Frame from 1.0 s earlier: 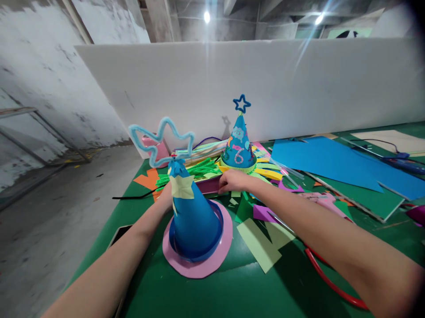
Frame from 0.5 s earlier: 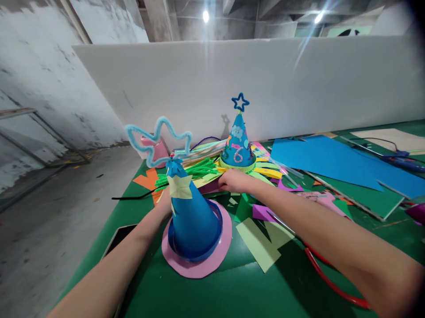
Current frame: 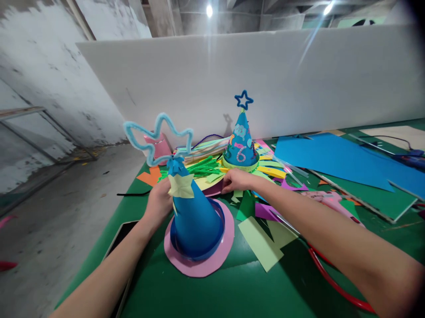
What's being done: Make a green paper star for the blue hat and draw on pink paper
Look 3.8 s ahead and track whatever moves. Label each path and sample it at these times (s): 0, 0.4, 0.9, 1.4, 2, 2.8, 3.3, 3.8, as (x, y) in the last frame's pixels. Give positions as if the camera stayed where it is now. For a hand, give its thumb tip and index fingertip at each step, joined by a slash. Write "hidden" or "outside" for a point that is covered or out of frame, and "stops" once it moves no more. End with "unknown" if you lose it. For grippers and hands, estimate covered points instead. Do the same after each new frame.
pink paper sheet: (212, 189) (213, 191) (214, 192) (212, 186) (210, 188) (212, 186) (213, 188) (209, 179)
pale yellow paper sheet: (207, 182) (207, 182) (207, 182) (207, 182) (207, 182) (202, 178) (202, 179) (201, 175)
left hand: (178, 181)/(176, 178) (237, 257)/(248, 253) (245, 213)/(236, 204) (242, 211)/(235, 200) (222, 183)/(229, 185) (226, 186)/(226, 185) (223, 185)/(225, 184) (231, 196)/(228, 191)
right hand: (223, 194)/(224, 191) (226, 197)/(224, 194) (228, 196)/(226, 193) (227, 184)/(227, 186) (228, 183)/(229, 187) (221, 171)/(222, 174) (232, 179)/(222, 179) (226, 178)/(229, 184)

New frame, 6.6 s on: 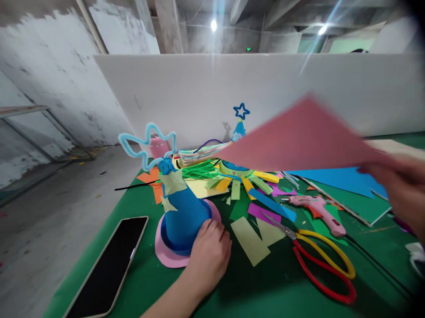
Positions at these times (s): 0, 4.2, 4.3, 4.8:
pink paper sheet: (302, 141) (299, 234) (282, 240) (262, 243)
blue cone hat with pink brim and stars: (182, 210) (176, 190) stops
left hand: (230, 241)/(233, 237) (206, 233)/(210, 222) (226, 241)/(235, 235) (226, 239)/(238, 244)
right hand: (363, 185)/(353, 176) (330, 222)/(326, 220) (318, 222)/(317, 221) (289, 214)/(284, 219)

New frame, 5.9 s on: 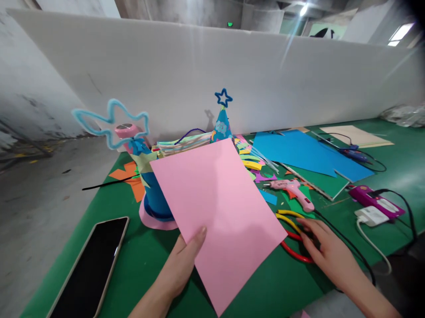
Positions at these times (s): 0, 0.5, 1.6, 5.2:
pink paper sheet: (216, 212) (231, 217) (253, 221) (171, 263)
red and yellow scissors: (284, 228) (284, 228) hidden (275, 240)
left hand: (204, 224)/(202, 215) (218, 249)/(219, 225) (221, 225)/(231, 202) (217, 282)/(222, 289)
right hand: (303, 233)/(295, 221) (289, 220)/(281, 207) (286, 208)/(283, 211) (257, 252)/(266, 241)

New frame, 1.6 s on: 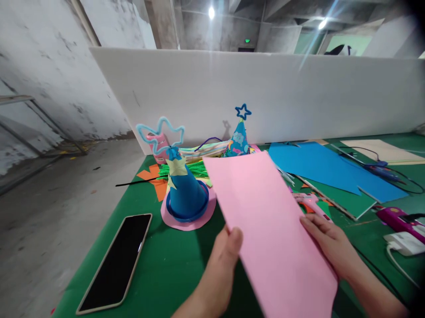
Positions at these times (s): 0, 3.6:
pink paper sheet: (269, 230) (189, 260)
left hand: (244, 227)/(251, 208) (233, 284)/(238, 292)
right hand: (304, 221)/(301, 223) (273, 261)/(282, 252)

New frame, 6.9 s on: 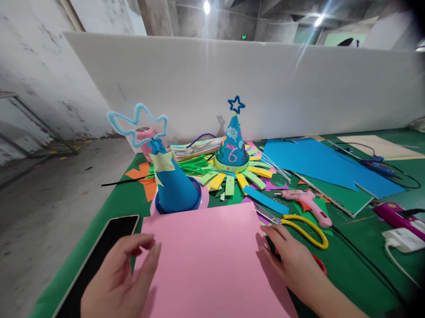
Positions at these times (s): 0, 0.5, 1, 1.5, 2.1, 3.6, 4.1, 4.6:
blue cone hat with pink brim and stars: (173, 184) (173, 184) (161, 185) (198, 131) (246, 176) (237, 189) stops
left hand: (168, 250)/(155, 243) (169, 212)/(152, 198) (189, 288)/(198, 260) (193, 270)/(198, 248) (171, 190)/(178, 188) unknown
right hand: (268, 245)/(259, 229) (228, 216)/(226, 192) (160, 204)/(164, 165) (195, 144)/(206, 116) (243, 191)/(250, 159) (234, 208)/(237, 174) (238, 207)/(242, 171) (238, 201)/(241, 172)

